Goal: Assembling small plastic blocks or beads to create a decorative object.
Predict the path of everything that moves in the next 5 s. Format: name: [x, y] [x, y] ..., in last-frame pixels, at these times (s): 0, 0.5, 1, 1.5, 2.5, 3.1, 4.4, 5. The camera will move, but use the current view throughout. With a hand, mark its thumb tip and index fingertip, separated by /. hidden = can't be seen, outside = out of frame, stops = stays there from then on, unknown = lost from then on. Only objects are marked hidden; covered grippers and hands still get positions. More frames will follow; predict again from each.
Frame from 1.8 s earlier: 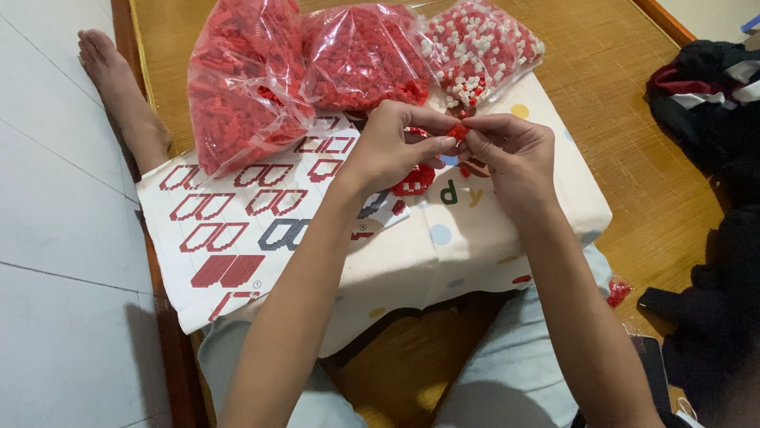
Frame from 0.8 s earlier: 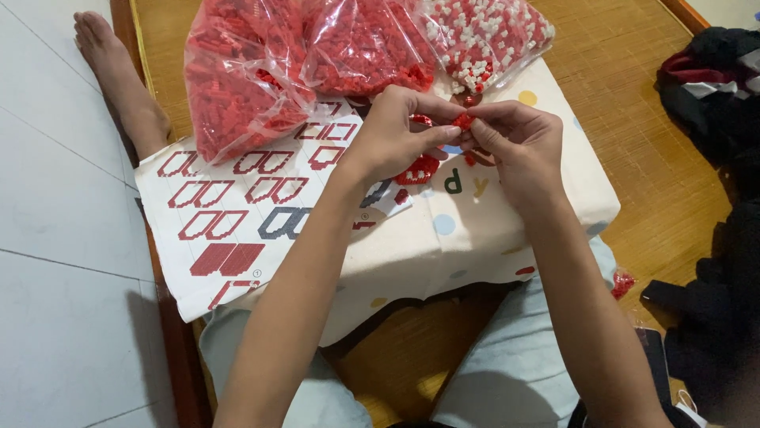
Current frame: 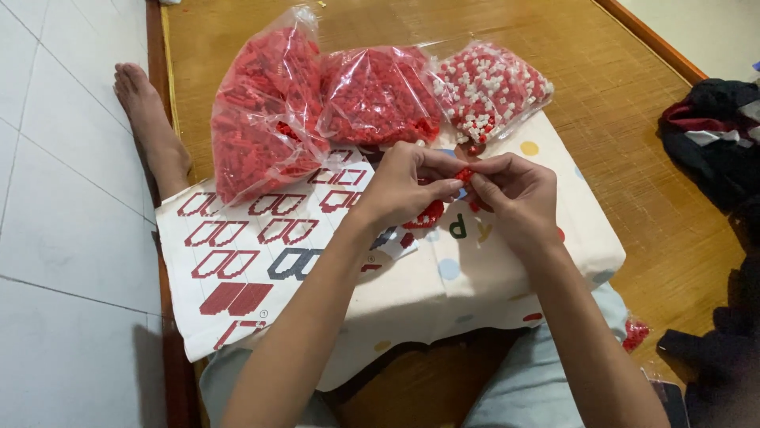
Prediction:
small red block assembly: [463, 175] [463, 176] [462, 177] [463, 175] [435, 117] [423, 120] [433, 125] [435, 126]
left hand: [460, 186]/[471, 166] [459, 185]/[471, 166] [458, 187]/[471, 168] [464, 185]/[474, 166] [444, 122]/[434, 114] [427, 117]/[421, 112] [439, 123]/[432, 122] [438, 123]/[434, 126]
right hand: [469, 176]/[469, 169] [471, 175]/[470, 170] [474, 176]/[472, 171] [472, 175]/[470, 168] [472, 192]/[479, 195] [449, 144]/[454, 133] [445, 148]/[443, 134] [444, 145]/[445, 134]

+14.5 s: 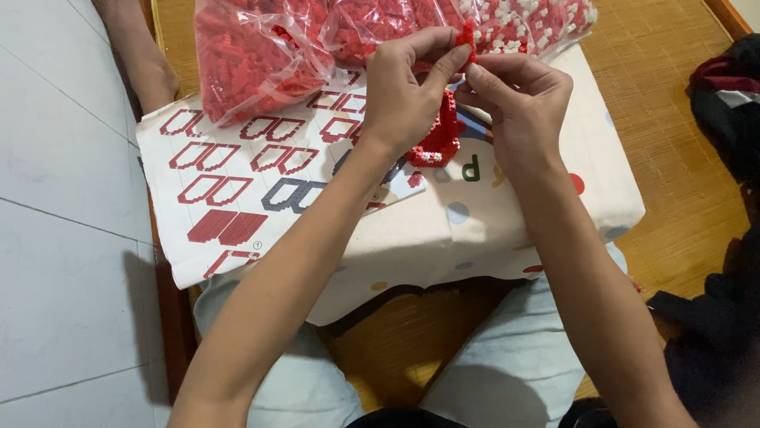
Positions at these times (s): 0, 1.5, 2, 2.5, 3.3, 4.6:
small red block assembly: [467, 43] [409, 9] [424, 30] [419, 17] [431, 44] [445, 51]
left hand: [470, 49]/[472, 42] [416, 9]/outside [422, 17]/[417, 8] [421, 20]/outside [436, 53]/[440, 45] [438, 52]/[441, 42]
right hand: [469, 68]/[472, 63] [462, 34]/[458, 29] [432, 55]/[444, 37] [464, 36]/[475, 33] [428, 41]/[412, 15] [294, 84]/[300, 91]

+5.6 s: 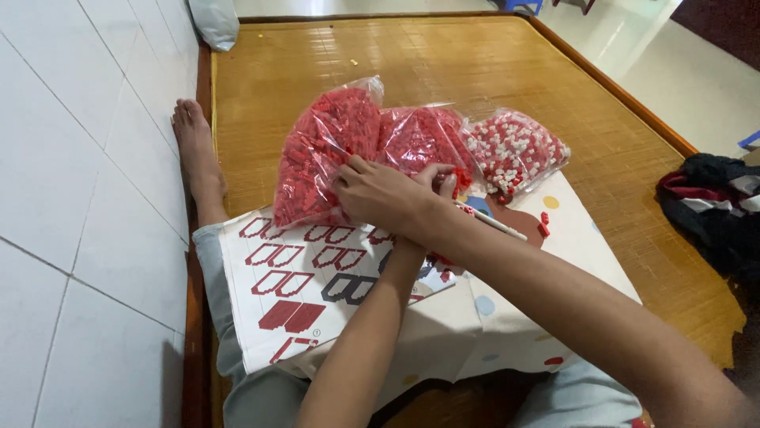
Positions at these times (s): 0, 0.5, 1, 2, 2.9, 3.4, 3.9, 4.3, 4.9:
handful of loose red blocks: hidden hidden hidden hidden hidden hidden [507, 182] [564, 239] [552, 248]
left hand: [454, 177]/[454, 165] [449, 171]/[450, 162] [444, 173]/[444, 164] [444, 171]/[445, 161] [449, 173]/[411, 172] [442, 183]/[437, 178] [446, 175]/[449, 163] stops
right hand: [345, 200]/[353, 195] [343, 197]/[351, 201] [343, 201]/[344, 201] [349, 204]/[355, 196] [438, 185]/[401, 164] [396, 176]/[393, 168] [506, 187]/[504, 194] [567, 246]/[570, 259] [558, 263]/[546, 232]

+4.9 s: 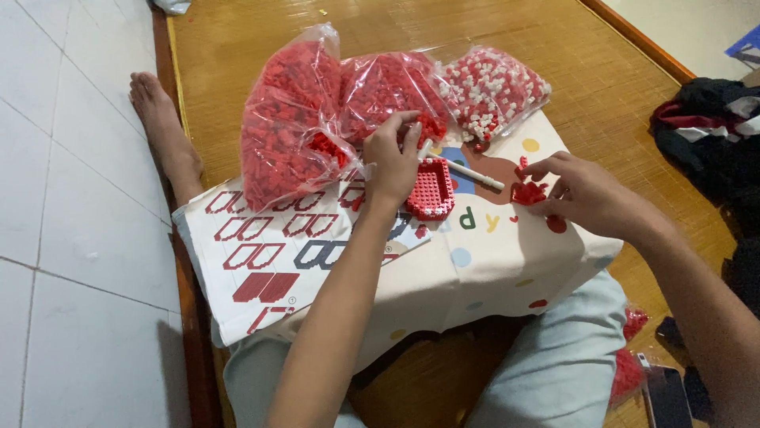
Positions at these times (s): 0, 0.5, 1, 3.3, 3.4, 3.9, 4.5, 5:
right hand: [534, 207]/[522, 176] [359, 211]/[349, 211] [358, 205]/[349, 203] [709, 357]/outside [671, 341]/[720, 348] [758, 259]/outside [701, 345]/[697, 323] [601, 196]/[605, 194]

